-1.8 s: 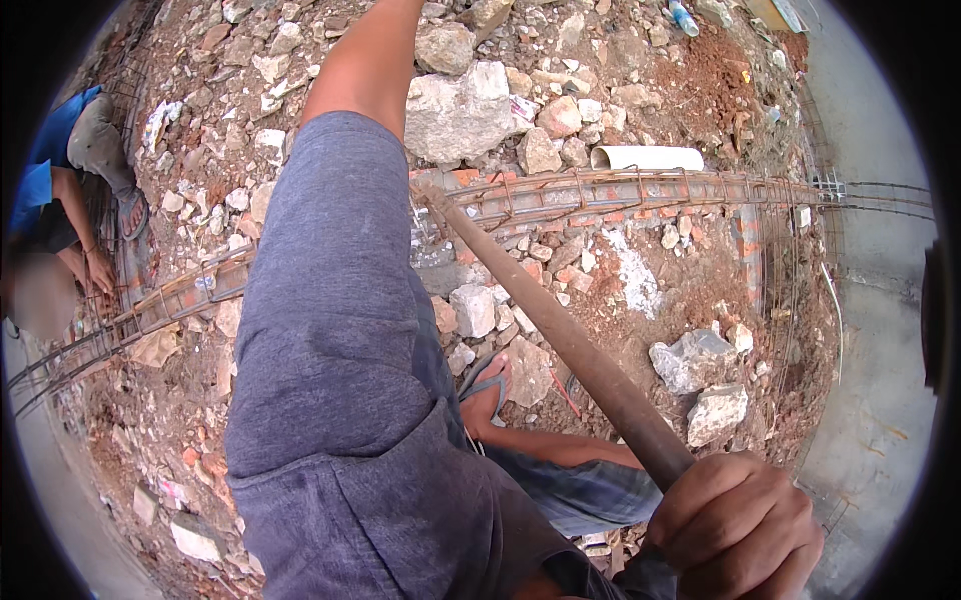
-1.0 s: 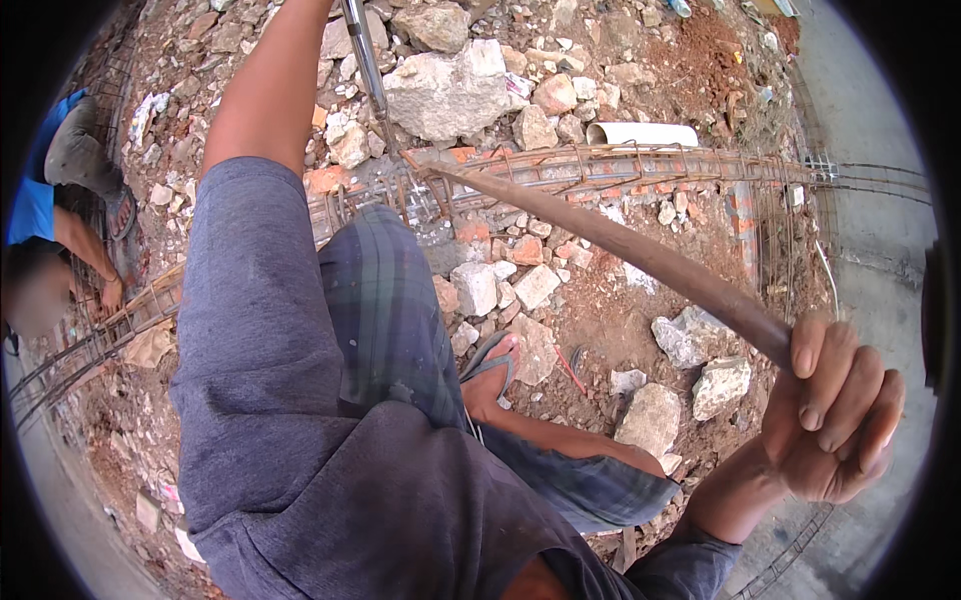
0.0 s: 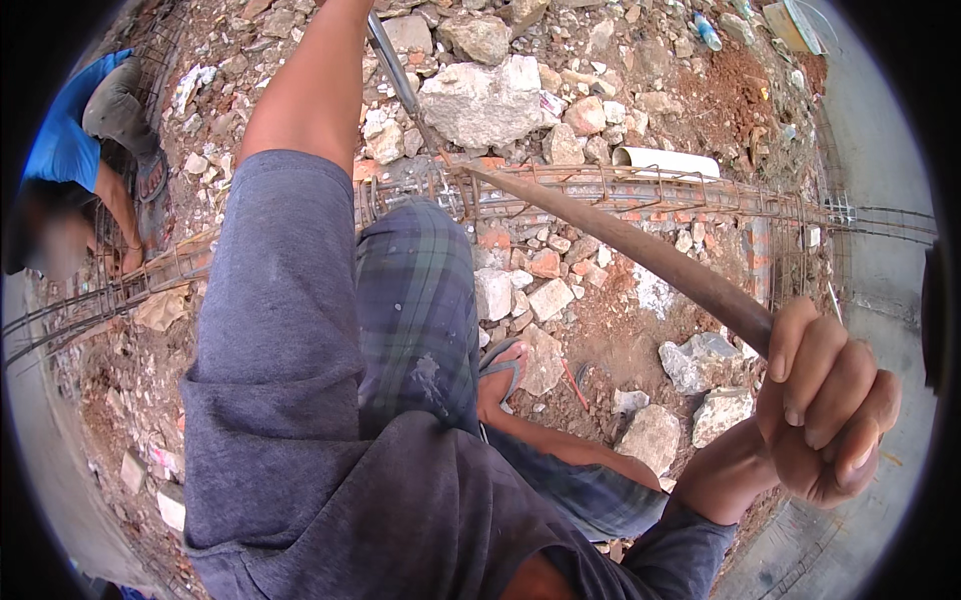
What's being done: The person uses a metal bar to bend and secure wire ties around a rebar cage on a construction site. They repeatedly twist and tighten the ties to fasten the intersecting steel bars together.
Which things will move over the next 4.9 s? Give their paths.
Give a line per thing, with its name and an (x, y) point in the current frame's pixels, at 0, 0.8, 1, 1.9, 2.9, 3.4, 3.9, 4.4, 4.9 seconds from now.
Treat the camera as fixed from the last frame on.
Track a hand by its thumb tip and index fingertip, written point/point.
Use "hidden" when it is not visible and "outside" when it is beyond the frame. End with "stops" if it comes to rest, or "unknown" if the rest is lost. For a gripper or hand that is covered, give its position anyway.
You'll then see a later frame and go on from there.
long rusty metal bar: (619, 235) (630, 231) (615, 235) (641, 232) (631, 335) (676, 231) (619, 307) (582, 330) (590, 329)
shiny steel rebar bending tool: (396, 75) (407, 63) (400, 69) (408, 61) (407, 58) (381, 59) (378, 57) (366, 62) (378, 55)
right hand: (864, 466)/(836, 452) (867, 464)/(832, 458) (851, 503)/(826, 488) (864, 413)/(836, 423) (708, 567)/(715, 534) (861, 380)/(839, 382) (719, 556)/(727, 529) (709, 562)/(691, 553) (727, 542)/(718, 535)

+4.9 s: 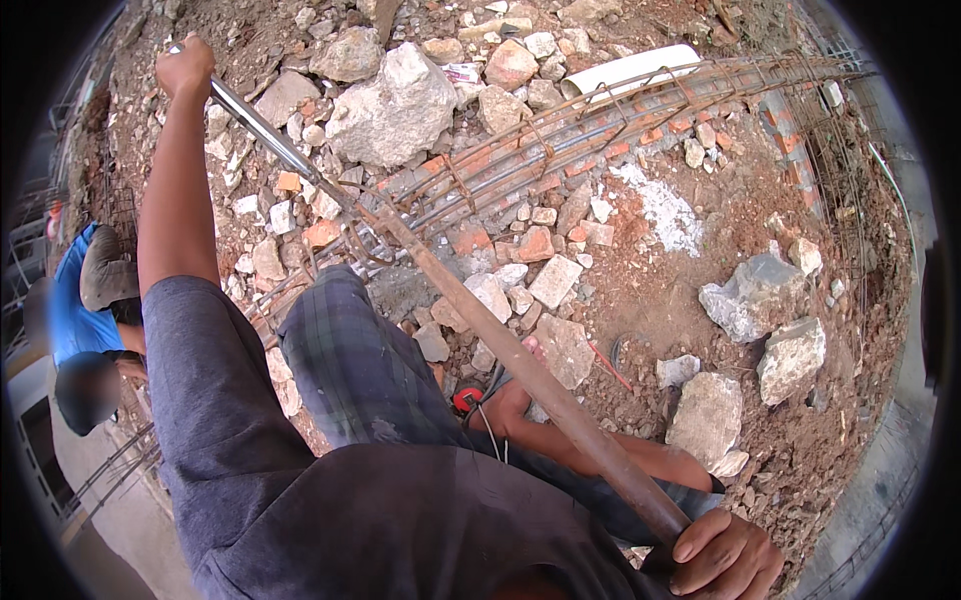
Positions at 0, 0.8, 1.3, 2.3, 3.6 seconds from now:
long rusty metal bar: (522, 367) (521, 318) (443, 132) (318, 176) (396, 241)
shiny steel rebar bending tool: (270, 138) (252, 158) (206, 209) (225, 217) (310, 271)
left hand: (193, 40)/(178, 61) (137, 69)/(148, 81) (116, 137)/(131, 143) (145, 180)/(178, 176) (348, 345)/(341, 315)

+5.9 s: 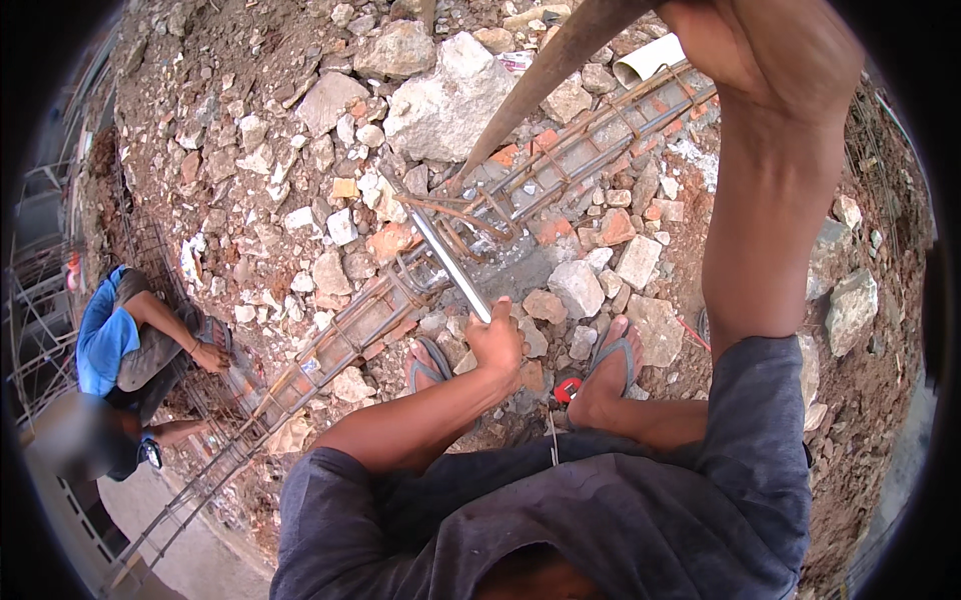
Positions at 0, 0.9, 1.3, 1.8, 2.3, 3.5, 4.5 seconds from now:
long rusty metal bar: hidden (399, 145) (369, 106) (348, 135) (257, 464) (483, 224) (368, 109)
shiny steel rebar bending tool: (451, 264) (462, 261) (467, 259) (472, 261) (464, 253) (455, 250) (430, 252)
left hand: (506, 297)/(505, 311) (518, 288)/(516, 295) (528, 293)/(525, 302) (531, 289)/(533, 296) (521, 272)/(524, 285) (508, 280)/(504, 290) (456, 272)/(454, 287)

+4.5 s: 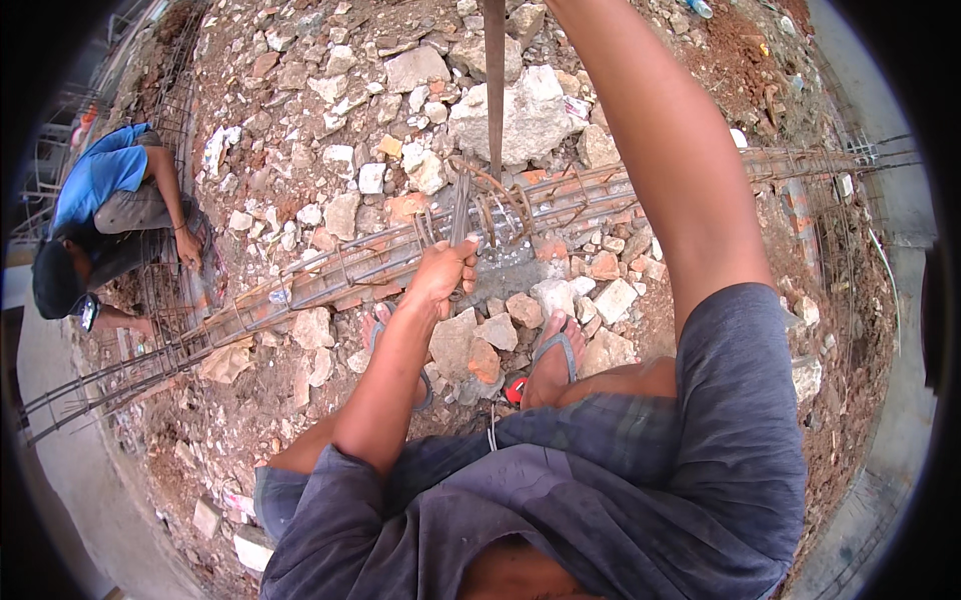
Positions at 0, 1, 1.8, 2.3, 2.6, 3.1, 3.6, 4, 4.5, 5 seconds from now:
long rusty metal bar: (494, 75) (506, 65) (595, 105) (675, 194) (666, 242) (690, 172) (610, 169) (596, 263) (611, 270) (611, 270)
shiny steel rebar bending tool: (461, 214) (471, 212) (447, 234) (351, 315) (406, 344) (427, 312) (417, 302) (424, 307) (599, 216) (653, 176)
left hand: (475, 239)/(468, 252) (491, 238)/(481, 248) (453, 276)/(439, 267) (339, 400)/(330, 352) (361, 405)/(366, 371) (387, 345)/(380, 327) (364, 332)/(355, 309) (334, 351)/(330, 324) (637, 211)/(628, 222) (502, 232)/(470, 201)
right hand: outside outside outside/(697, 28) unknown

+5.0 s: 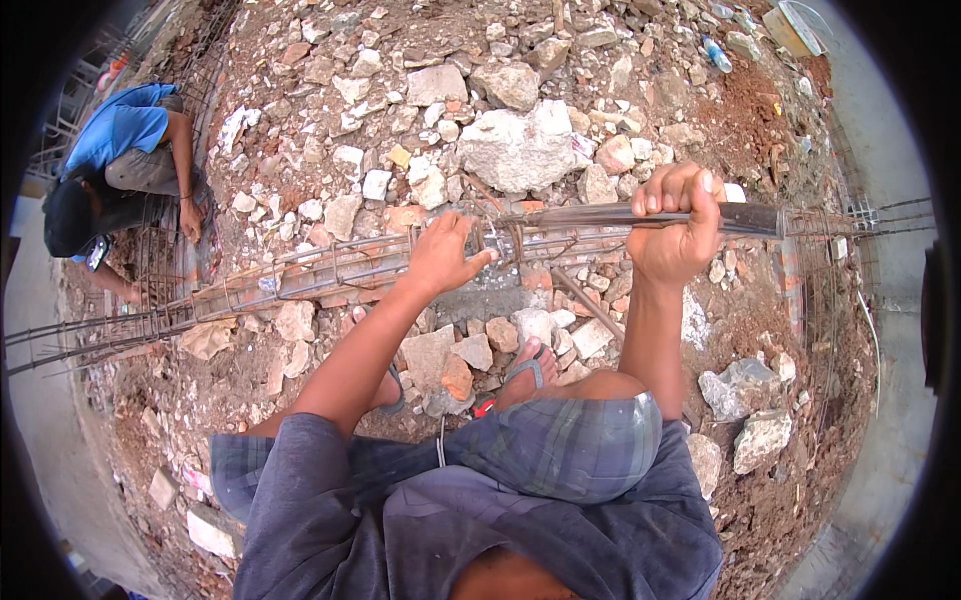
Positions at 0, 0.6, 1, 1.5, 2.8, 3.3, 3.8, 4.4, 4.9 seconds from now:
shiny steel rebar bending tool: (638, 217) (602, 186) (581, 191) (575, 181) (468, 119) (476, 124) (483, 125) (616, 206) (661, 297)
left hand: (490, 254)/(464, 220) (516, 241)/(468, 218) (517, 242)/(471, 221) (519, 241)/(474, 222) (519, 233)/(476, 227) (512, 243)/(472, 234) (508, 242)/(463, 203) (487, 229)/(458, 196) (483, 225)/(453, 198)
right hand: (700, 178)/(689, 197) (633, 187)/(615, 176) (658, 209)/(629, 160) (686, 222)/(638, 172) (393, 1)/(408, 12) (414, 23)/(427, 27) (425, 1)/(440, 13) (589, 146)/(580, 172) (667, 266)/(639, 283)

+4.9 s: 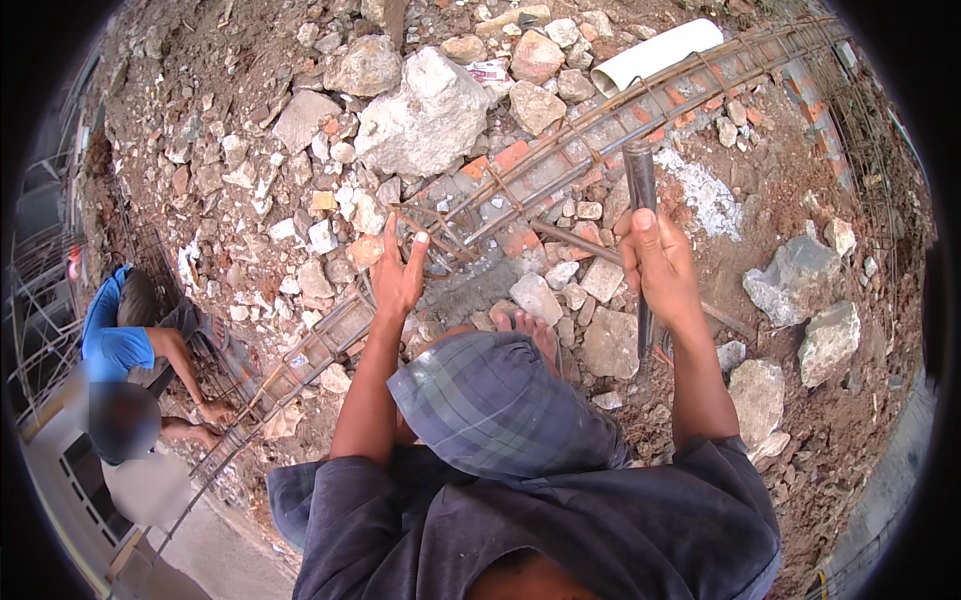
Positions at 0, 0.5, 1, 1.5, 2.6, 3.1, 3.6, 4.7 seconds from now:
shiny steel rebar bending tool: (646, 255) (559, 298) (555, 278) (544, 294) (544, 313) (549, 310) (560, 300) (544, 270)
left hand: (425, 237)/(388, 216) (406, 214)/(382, 208) (415, 207)/(387, 203) (408, 207)/(409, 206) (410, 203)/(413, 204) (411, 200)/(414, 203) (414, 199)/(413, 189) (419, 197)/(414, 182)
right hand: (638, 215)/(615, 240) (561, 309)/(570, 306) (536, 276)/(549, 269) (523, 287)/(542, 285) (502, 278)/(522, 281) (503, 275)/(521, 284) (506, 269)/(524, 268) (508, 264)/(527, 245)

